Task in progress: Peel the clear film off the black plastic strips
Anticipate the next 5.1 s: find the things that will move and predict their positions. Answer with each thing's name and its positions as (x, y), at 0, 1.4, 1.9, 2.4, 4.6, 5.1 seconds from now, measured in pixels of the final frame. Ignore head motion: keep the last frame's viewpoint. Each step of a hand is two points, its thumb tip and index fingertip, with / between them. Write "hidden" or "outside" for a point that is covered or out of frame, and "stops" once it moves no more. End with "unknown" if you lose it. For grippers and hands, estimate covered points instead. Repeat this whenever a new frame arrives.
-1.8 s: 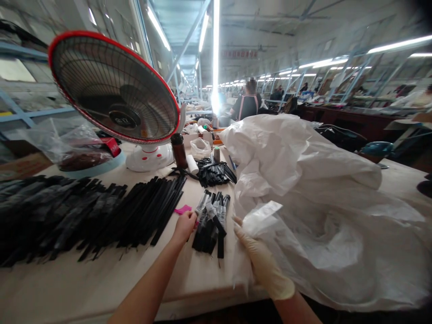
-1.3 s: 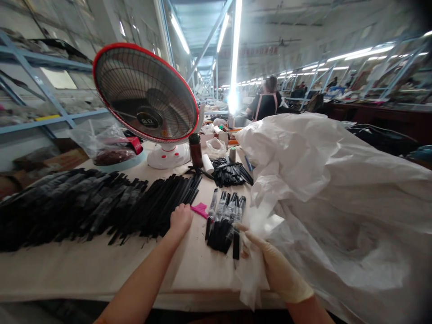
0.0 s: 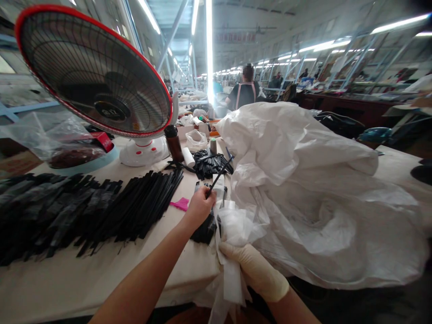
bunch of clear film sleeves: (234, 238) (250, 236) (267, 227) (288, 214) (242, 220) (239, 235)
black plastic strip: (213, 184) (233, 244) (228, 225) (232, 237) (208, 214) (193, 208)
left hand: (215, 190)/(210, 196) (228, 229)/(232, 232) (223, 235)/(223, 247) (234, 239)/(236, 264) (223, 220)/(218, 228) (193, 207)/(193, 205)
right hand: (219, 244)/(216, 244) (238, 247)/(235, 239) (265, 198)/(261, 207) (258, 204)/(257, 216) (231, 213)/(225, 213) (224, 226)/(221, 224)

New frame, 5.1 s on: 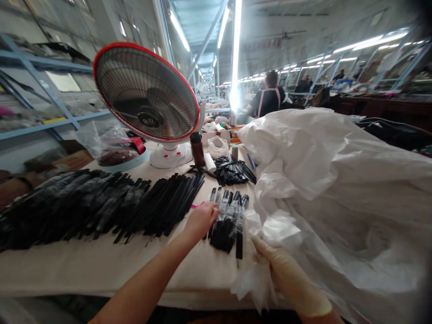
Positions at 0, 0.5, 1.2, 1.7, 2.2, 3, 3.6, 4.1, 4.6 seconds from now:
bunch of clear film sleeves: (265, 248) (277, 240) (273, 241) (267, 241) (267, 241) (279, 225) (258, 244) (264, 237) (256, 247)
bunch of black plastic strips: hidden (184, 192) (178, 217) (183, 226) (178, 208) (200, 216) (220, 222) (222, 232) (203, 217)
black plastic strip: hidden hidden hidden hidden (191, 192) (233, 240) (244, 221) (241, 232) (228, 217)
left hand: (215, 211)/(215, 210) (191, 201)/(187, 197) (184, 214)/(185, 209) (189, 217)/(190, 219) (187, 216)/(183, 211) unknown
right hand: (249, 235)/(245, 233) (266, 227)/(265, 227) (263, 224)/(263, 227) (259, 228)/(259, 226) (259, 224)/(260, 227) (274, 207)/(270, 211) (242, 229)/(241, 246) (251, 224)/(246, 236) (258, 221)/(248, 218)

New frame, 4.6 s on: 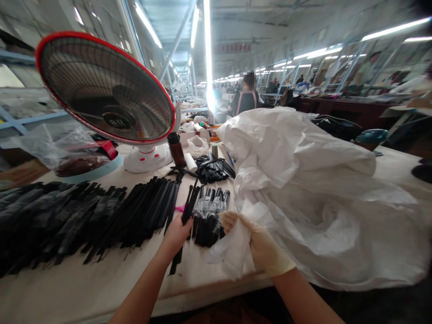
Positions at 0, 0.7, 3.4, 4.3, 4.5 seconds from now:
bunch of black plastic strips: (186, 218) (212, 232) (204, 234) (191, 223) (187, 219)
black plastic strip: hidden (222, 217) (232, 216) (213, 216) hidden
left hand: (196, 219)/(194, 219) (223, 247)/(217, 245) (214, 245)/(208, 250) (201, 217)/(198, 220) (200, 217)/(197, 220)
right hand: (237, 214)/(229, 213) (236, 214)/(230, 213) (225, 229)/(225, 242) (235, 218)/(229, 213) (239, 214)/(233, 214)

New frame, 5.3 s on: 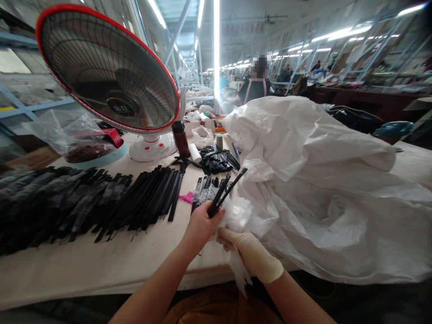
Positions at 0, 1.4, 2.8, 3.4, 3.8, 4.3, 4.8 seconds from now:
bunch of clear film sleeves: (236, 225) (253, 211) (259, 213) (254, 222) (247, 222) (259, 225) (252, 229)
bunch of black plastic strips: (217, 200) (198, 218) (214, 234) (222, 231) (210, 219) (214, 229) (208, 209)
black plastic strip: (229, 189) (221, 209) (228, 220) (230, 212) (229, 207) (237, 218) (222, 204)
left hand: (223, 210)/(219, 215) (211, 220)/(211, 219) (203, 239)/(210, 228) (212, 235)/(215, 225) (217, 227)/(216, 221) (222, 233)/(218, 241) (214, 210)/(215, 210)
right hand: (219, 227)/(220, 241) (251, 196)/(246, 206) (249, 201)/(252, 212) (235, 212)/(231, 220) (232, 213)/(234, 229) (249, 205)/(252, 222) (251, 203)/(243, 201)

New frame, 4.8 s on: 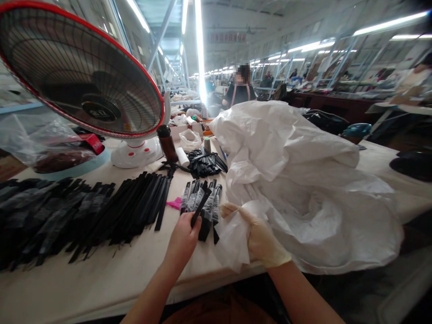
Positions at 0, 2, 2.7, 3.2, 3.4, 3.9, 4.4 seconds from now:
bunch of clear film sleeves: (240, 232) (232, 231) (238, 227) (236, 228) (236, 228) (241, 222) (239, 223)
bunch of black plastic strips: (196, 214) (197, 235) (198, 211) (205, 227) (206, 230) (211, 230) (215, 231)
black plastic strip: hidden (221, 217) (209, 208) hidden hidden hidden hidden
left hand: (202, 215)/(204, 215) (207, 236)/(199, 246) (199, 213)/(202, 213) (220, 227)/(214, 236) (218, 226)/(214, 237) (220, 229)/(217, 238) (222, 231)/(218, 239)
right hand: (238, 206)/(230, 204) (227, 212)/(224, 224) (233, 208)/(227, 207) unknown

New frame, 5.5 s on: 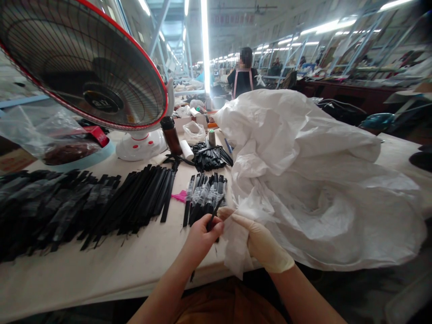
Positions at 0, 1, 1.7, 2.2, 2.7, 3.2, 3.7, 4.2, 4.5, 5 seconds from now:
bunch of clear film sleeves: (242, 229) (248, 216) (244, 227) (258, 213) (250, 219) (242, 225) (236, 230) (238, 221) (234, 225) (242, 218)
bunch of black plastic strips: (211, 223) (206, 224) (222, 230) (224, 229) (223, 215) (192, 200) (195, 196) stops
left hand: (224, 224)/(222, 228) (224, 221)/(217, 227) (218, 234)/(225, 249) (218, 238)/(219, 236) (213, 233)/(213, 236) (192, 215)/(195, 210) (210, 208)/(209, 214) (215, 228)/(222, 223) (209, 227)/(218, 222) (215, 218)/(212, 223)
right hand: (232, 216)/(223, 211) (232, 213)/(229, 215) (239, 202)/(240, 217) (235, 210)/(236, 222) unknown

